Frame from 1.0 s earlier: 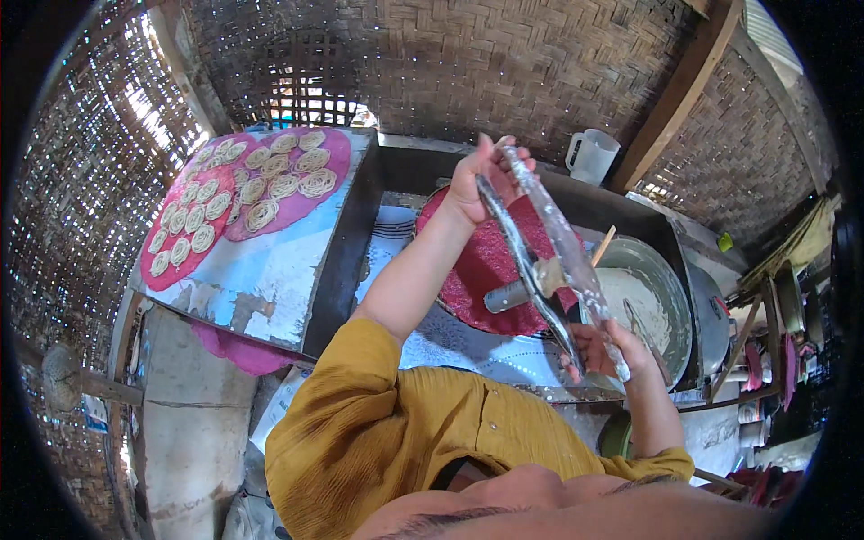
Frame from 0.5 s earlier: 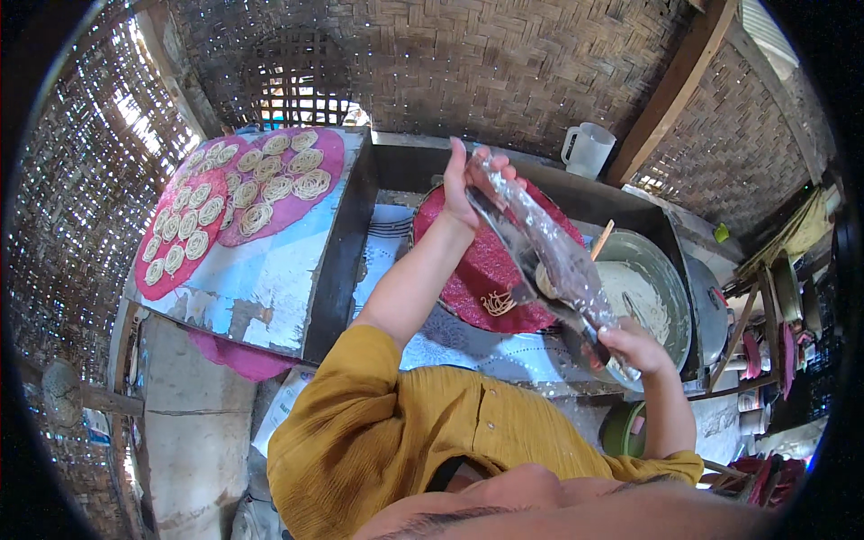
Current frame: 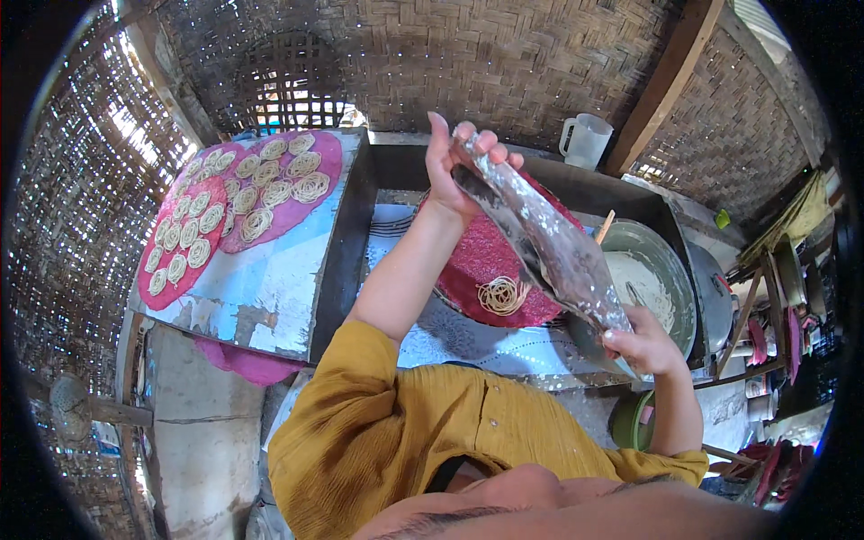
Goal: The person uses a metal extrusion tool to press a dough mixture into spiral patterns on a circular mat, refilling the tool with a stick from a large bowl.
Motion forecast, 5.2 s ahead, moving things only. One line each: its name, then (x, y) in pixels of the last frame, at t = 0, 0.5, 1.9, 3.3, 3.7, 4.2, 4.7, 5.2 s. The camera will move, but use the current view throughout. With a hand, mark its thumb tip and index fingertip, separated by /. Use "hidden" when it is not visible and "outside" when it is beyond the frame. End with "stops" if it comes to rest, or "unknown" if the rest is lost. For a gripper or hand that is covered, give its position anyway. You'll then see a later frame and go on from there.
two-handled dough extrusion press: (551, 254) (549, 265) (515, 240) (367, 286) (369, 284) (370, 285) (376, 285) (381, 285)
left hand: (424, 118)/(455, 143) (438, 128)/(468, 157) (504, 266)/(504, 225) (366, 266)/(373, 252) (373, 263)/(380, 249) (398, 288)/(388, 255) (402, 292)/(389, 257) (407, 293)/(394, 259)
right hand: (605, 338)/(597, 332) (598, 364)/(588, 347) (569, 319)/(551, 307) (523, 281)/(514, 274) (542, 300)/(534, 294) (542, 298)/(534, 289) (544, 292)/(534, 281) (535, 307)/(534, 299)

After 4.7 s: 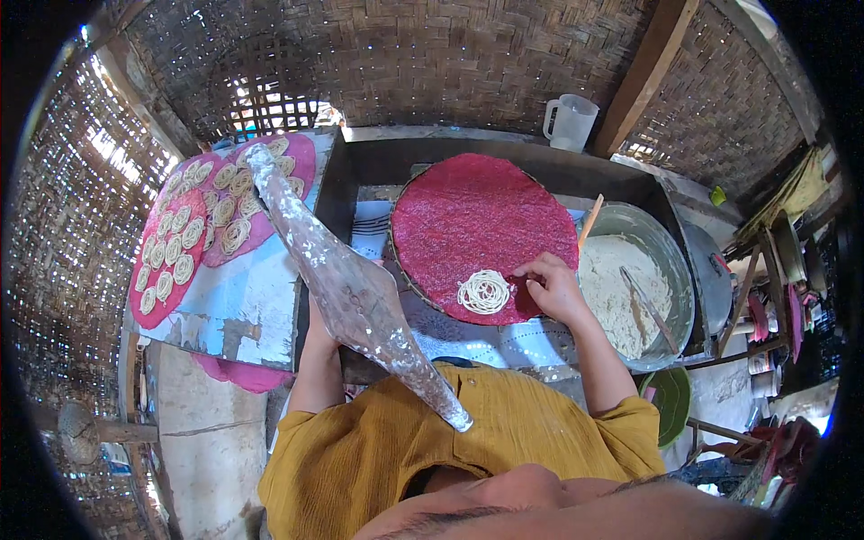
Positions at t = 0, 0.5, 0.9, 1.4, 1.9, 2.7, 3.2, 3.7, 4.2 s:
two-handled dough extrusion press: (354, 290) (360, 289) (379, 272) (501, 221) (484, 219) (484, 217) (478, 210) (474, 208) (481, 230)
left hand: (381, 296)/(366, 260) (387, 296)/(372, 261) (389, 279)/(379, 251) (415, 167)/(450, 133) (357, 128)/(403, 111) (357, 117)/(407, 97) (337, 129)/(384, 101) (313, 118)/(359, 87) (329, 129)/(382, 100)
right hand: (532, 285)/(521, 274) (524, 300)/(523, 293) (610, 299)/(611, 292) (571, 265)/(523, 288) (549, 230)/(526, 270) (545, 237)/(522, 267) (541, 246)/(539, 272) (542, 251)/(544, 266) (547, 282)/(546, 287)

